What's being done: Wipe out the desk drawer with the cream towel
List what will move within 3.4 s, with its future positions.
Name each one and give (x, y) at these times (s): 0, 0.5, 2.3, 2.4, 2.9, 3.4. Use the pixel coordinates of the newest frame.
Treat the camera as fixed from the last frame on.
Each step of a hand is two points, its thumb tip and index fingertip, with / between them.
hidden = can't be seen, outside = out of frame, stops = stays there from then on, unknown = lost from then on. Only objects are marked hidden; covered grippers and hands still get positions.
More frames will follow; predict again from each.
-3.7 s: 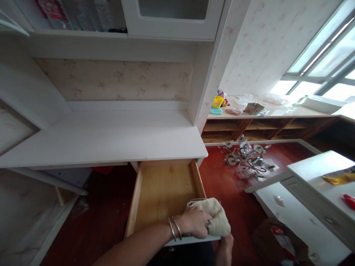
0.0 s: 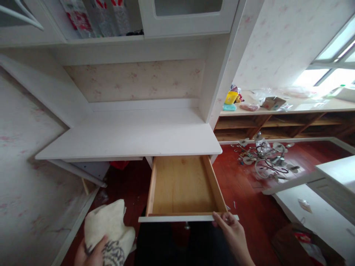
cream towel with dark pattern: (174, 222) (136, 229) (182, 158) (183, 157) (202, 160) (182, 167)
wooden drawer with white front: (183, 188) (182, 171) (180, 159) stops
right hand: (215, 215)/(223, 223) (204, 175)/(211, 182) (209, 137)/(213, 138) stops

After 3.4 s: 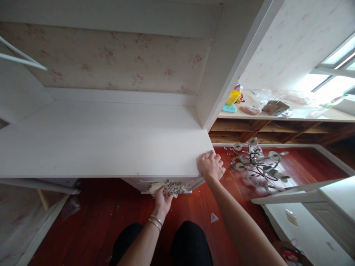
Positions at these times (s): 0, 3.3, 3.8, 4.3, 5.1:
cream towel with dark pattern: (168, 188) (173, 191) (133, 191) (178, 190) (160, 190)
left hand: (166, 186)/(164, 184) (176, 187)/(174, 187) (132, 188)/(128, 188) (175, 187)/(174, 187) (159, 189)/(157, 189)
right hand: (207, 154)/(211, 153) (193, 170)/(200, 158) (193, 171)/(199, 161) stops

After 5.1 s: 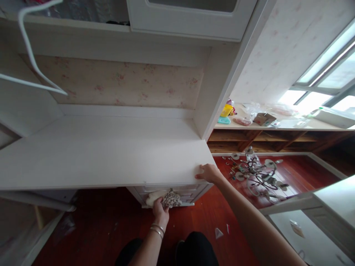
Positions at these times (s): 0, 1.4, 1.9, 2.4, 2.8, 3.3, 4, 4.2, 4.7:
cream towel with dark pattern: (164, 199) (135, 153) stops
wooden drawer with white front: (169, 189) (169, 189) (169, 189) (169, 189) (169, 189) (169, 189) (169, 195) (169, 197) (170, 237)
left hand: (163, 198)/(161, 198) (140, 165)/(142, 154) (146, 176)/(149, 174) (146, 176)/(147, 174) (146, 176)/(148, 174) (155, 185)/(156, 185) (173, 195)/(176, 194) (172, 196)/(176, 197) outside/(179, 253)

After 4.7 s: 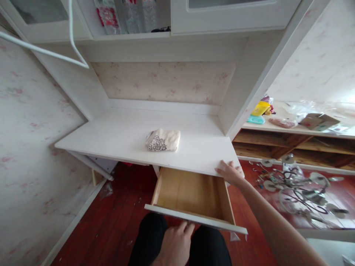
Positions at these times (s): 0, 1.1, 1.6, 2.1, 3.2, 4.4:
cream towel with dark pattern: (163, 140) (163, 140) (163, 140) (162, 141) (175, 161) (193, 193)
wooden drawer with white front: (191, 196) (189, 217) (186, 218) (182, 220) (185, 232) (186, 228)
left hand: (185, 234)/(194, 226) (168, 255)/(170, 261) unknown
right hand: (217, 170)/(221, 164) (220, 174)/(223, 165) (214, 169)/(215, 163) (160, 155)/(158, 150) (177, 176)/(168, 165) (199, 214)/(186, 196)

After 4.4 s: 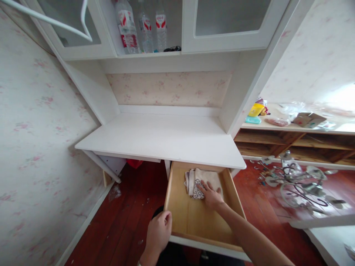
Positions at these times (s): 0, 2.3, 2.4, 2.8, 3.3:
cream towel with dark pattern: (203, 184) (187, 187) (187, 182) (202, 184) (212, 199)
right hand: (210, 199)/(197, 185) (178, 188)/(174, 178) (179, 183)/(175, 175) (196, 182)/(195, 175) (207, 201)/(206, 187)

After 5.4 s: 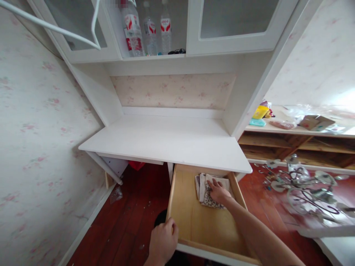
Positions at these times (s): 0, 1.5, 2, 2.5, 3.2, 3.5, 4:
cream towel with dark pattern: hidden (190, 188) (202, 199) (217, 213) (189, 212) (189, 195) (199, 186)

